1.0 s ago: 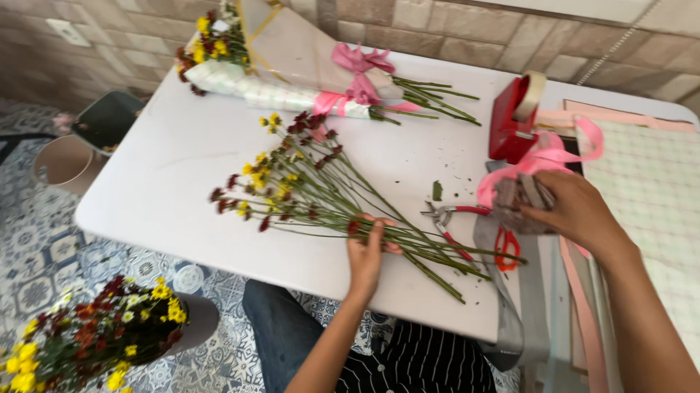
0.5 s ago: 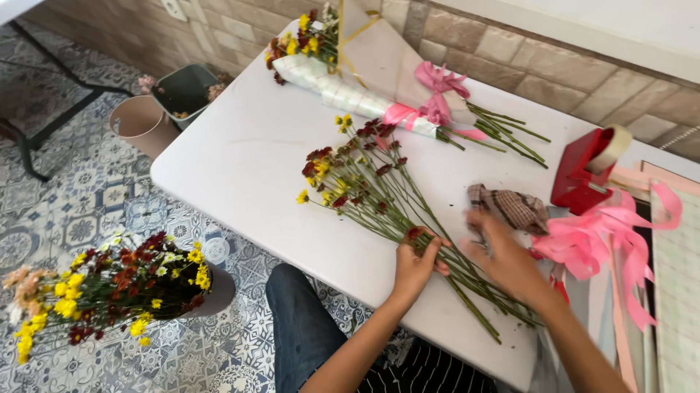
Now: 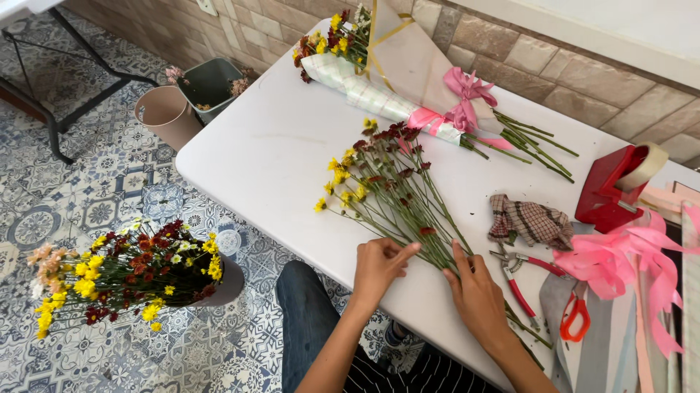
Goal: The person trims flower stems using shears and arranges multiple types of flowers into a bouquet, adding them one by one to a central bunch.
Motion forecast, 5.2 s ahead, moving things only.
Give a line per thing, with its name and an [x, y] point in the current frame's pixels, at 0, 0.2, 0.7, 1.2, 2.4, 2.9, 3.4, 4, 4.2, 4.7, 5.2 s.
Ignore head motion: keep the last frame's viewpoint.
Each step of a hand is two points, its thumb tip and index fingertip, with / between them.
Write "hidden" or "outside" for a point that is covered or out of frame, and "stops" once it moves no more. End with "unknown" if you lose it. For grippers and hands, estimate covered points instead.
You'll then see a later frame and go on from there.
white daisy stem with green centers: hidden hidden hidden hidden hidden hidden [117, 257] [117, 257] [120, 263] [128, 265] [94, 257]
left hand: [421, 245]/[408, 264] [417, 252]/[411, 255] [420, 246]/[415, 249] [423, 245]/[418, 248] [169, 329]/[172, 323] [173, 304]/[174, 301] [165, 262]/[159, 264] [161, 277]/[159, 281] [167, 278]/[163, 278] [157, 272]/[156, 262] [141, 282]/[140, 265]
right hand: [444, 275]/[456, 241] [437, 279]/[449, 245] [451, 277]/[451, 243] [446, 275]/[451, 240] [187, 321]/[178, 317] [175, 303]/[171, 302] [191, 269]/[189, 266] [212, 264]/[205, 263] [194, 274]/[194, 270] [197, 276]/[201, 274] [181, 269]/[184, 272]

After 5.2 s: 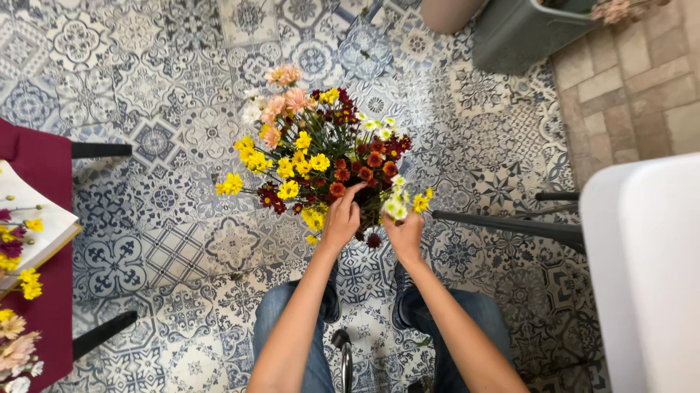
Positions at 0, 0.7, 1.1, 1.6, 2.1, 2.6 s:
white daisy stem with green centers: [396, 205] outside hidden hidden hidden hidden
left hand: [355, 203]/[366, 181] [435, 330]/[460, 327] outside outside outside outside
right hand: [388, 212]/[389, 218] outside outside outside outside outside

